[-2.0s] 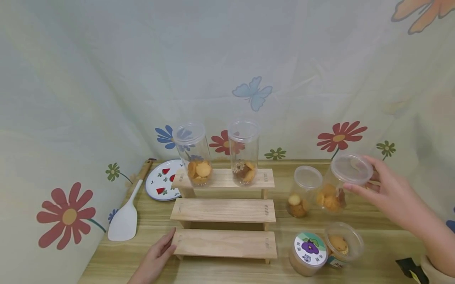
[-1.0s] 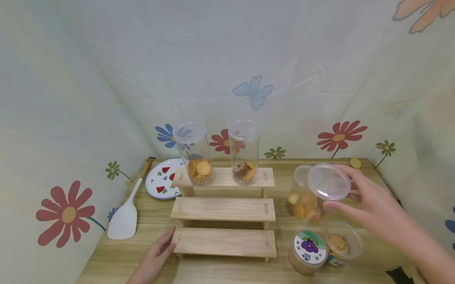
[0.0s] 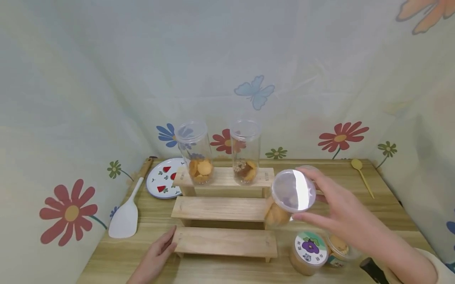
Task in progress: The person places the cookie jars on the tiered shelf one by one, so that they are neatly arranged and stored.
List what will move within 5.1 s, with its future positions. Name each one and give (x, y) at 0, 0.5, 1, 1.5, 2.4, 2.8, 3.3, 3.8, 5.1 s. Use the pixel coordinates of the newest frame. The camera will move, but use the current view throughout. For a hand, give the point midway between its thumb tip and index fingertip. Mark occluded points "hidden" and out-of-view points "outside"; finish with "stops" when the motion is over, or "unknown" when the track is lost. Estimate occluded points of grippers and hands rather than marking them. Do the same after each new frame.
clear jar of orange cookies: (287, 198) (264, 196) (243, 195) (223, 189) (203, 188) (200, 188) stops
right hand: (287, 191) (264, 189) (243, 188) (222, 182) (200, 178) (196, 176) (196, 172) (193, 170) (200, 165)

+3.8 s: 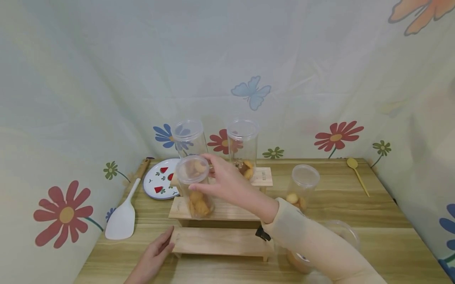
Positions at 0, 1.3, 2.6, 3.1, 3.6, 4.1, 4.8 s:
right hand: (191, 170) (198, 164) (259, 163) (281, 164) (292, 168) (298, 174) (299, 175)

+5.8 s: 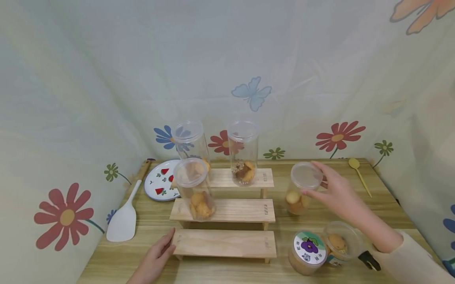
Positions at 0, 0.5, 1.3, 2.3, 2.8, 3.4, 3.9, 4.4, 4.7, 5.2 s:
clear jar of round yellow cookies: (302, 188) (304, 188) (304, 188) (273, 193) (256, 195) (248, 189) stops
right hand: (300, 176) (302, 178) (305, 178) (273, 183) (256, 185) (247, 176) (243, 172) (246, 170) (249, 172) (260, 187)

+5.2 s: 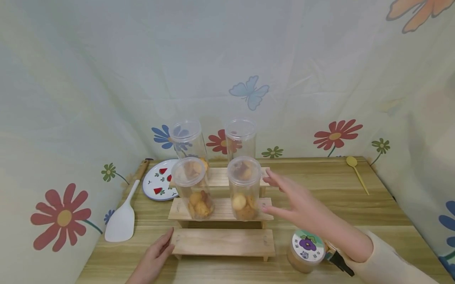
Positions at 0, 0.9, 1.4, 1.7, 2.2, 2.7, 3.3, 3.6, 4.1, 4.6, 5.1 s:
short jar with purple flower lid: (306, 250) (306, 250) (306, 250) (306, 250) (307, 250) (308, 250) (307, 251) (308, 250) (305, 246) (309, 242) (305, 239)
right hand: (259, 186) (288, 219) (298, 233) (299, 237) (298, 241) (298, 242) (298, 243) (298, 243) (296, 239) (298, 235) (297, 233)

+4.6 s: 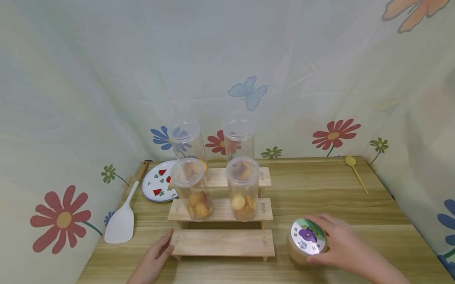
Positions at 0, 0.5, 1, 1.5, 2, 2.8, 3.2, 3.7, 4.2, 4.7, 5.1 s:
short jar with purple flower lid: (307, 241) (303, 238) (290, 239) (271, 244) (247, 251) (210, 257) (199, 253) (197, 244) (197, 241) stops
right hand: (297, 235) (296, 233) (282, 235) (265, 240) (242, 247) (206, 254) (196, 251) (192, 241) (193, 237) stops

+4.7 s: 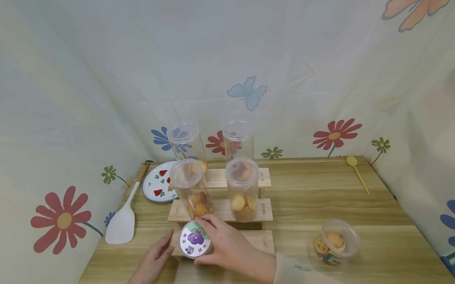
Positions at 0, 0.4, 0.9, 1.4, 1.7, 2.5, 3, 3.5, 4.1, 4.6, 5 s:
right hand: (191, 236) (190, 236) (189, 235) (190, 235) (192, 234) (218, 229) (243, 222) (277, 216) (319, 216) (330, 230) (333, 234)

